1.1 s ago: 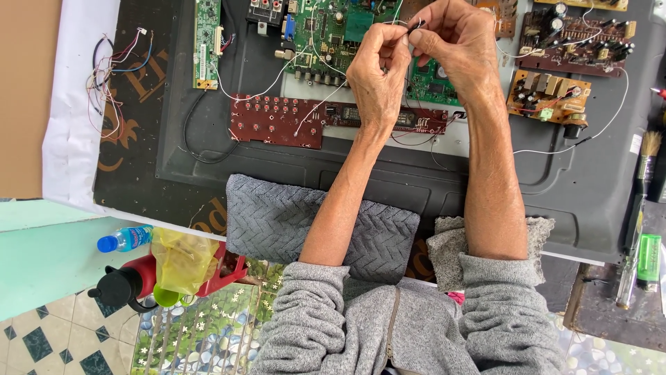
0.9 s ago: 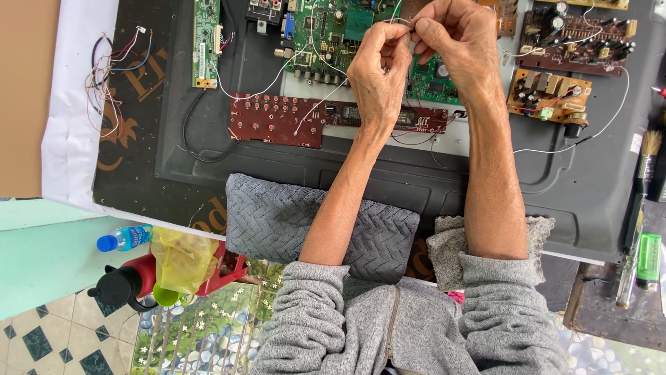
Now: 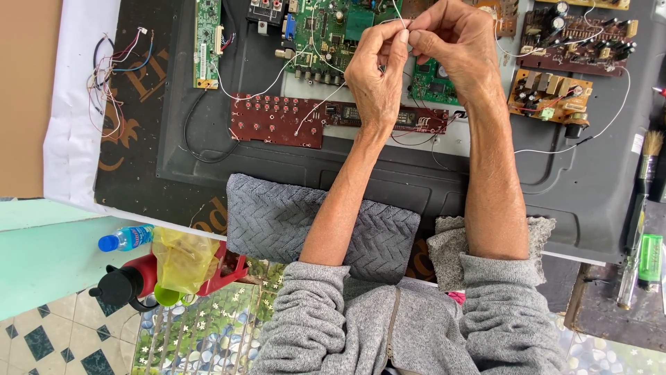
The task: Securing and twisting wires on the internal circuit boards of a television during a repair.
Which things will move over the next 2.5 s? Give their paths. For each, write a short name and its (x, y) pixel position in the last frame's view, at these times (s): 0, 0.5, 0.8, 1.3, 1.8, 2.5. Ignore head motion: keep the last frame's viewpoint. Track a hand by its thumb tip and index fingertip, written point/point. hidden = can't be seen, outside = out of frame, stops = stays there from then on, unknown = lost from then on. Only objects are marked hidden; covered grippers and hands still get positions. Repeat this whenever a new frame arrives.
thin white wire: (403, 21) (409, 19) (418, 18) stops
left hand: (403, 35)/(406, 24) (410, 36)/(412, 36) (414, 41)/(418, 38) (409, 50)/(407, 53) (409, 47)/(411, 53) (412, 50)/(412, 56)
right hand: (405, 31)/(409, 32) (415, 19)/(411, 31) (418, 20)/(415, 30) (417, 22)/(417, 27) (422, 15)/(421, 26) (419, 17)/(423, 19)

